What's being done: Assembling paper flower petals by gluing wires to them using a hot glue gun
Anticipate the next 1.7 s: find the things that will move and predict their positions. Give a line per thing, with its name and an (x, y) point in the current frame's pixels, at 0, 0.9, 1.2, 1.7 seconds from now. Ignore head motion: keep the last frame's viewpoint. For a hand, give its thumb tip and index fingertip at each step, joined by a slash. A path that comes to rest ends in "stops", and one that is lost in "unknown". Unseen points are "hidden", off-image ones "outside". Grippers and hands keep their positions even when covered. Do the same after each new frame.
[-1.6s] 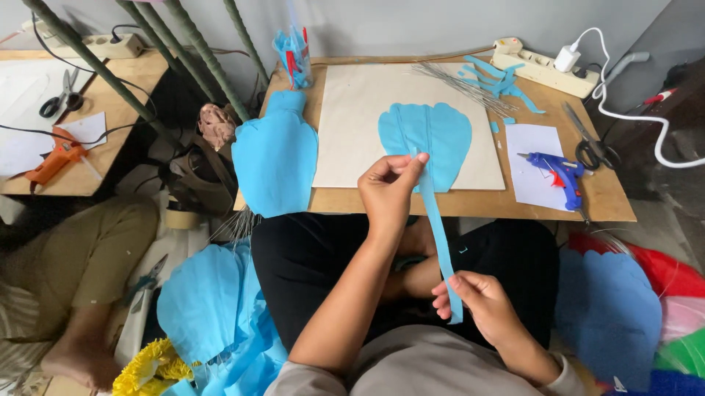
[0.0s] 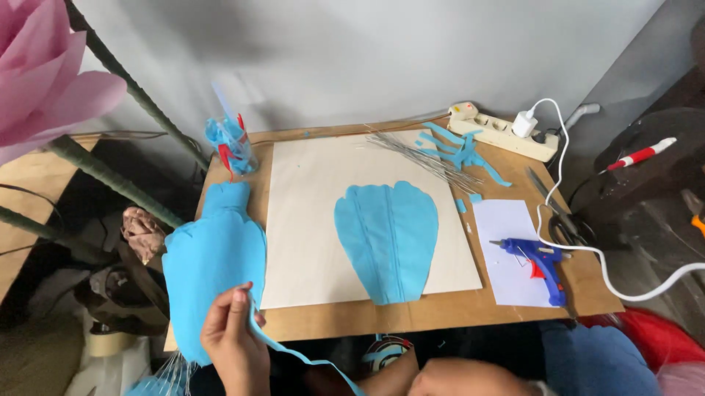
long narrow blue paper strip: (300, 355) (327, 341) (325, 344) (329, 349)
left hand: (240, 294)/(249, 290) (308, 336)/(309, 336) (304, 346)/(304, 347) (301, 352)/(301, 348)
right hand: (423, 387)/(409, 388) (426, 138)/(426, 136) stops

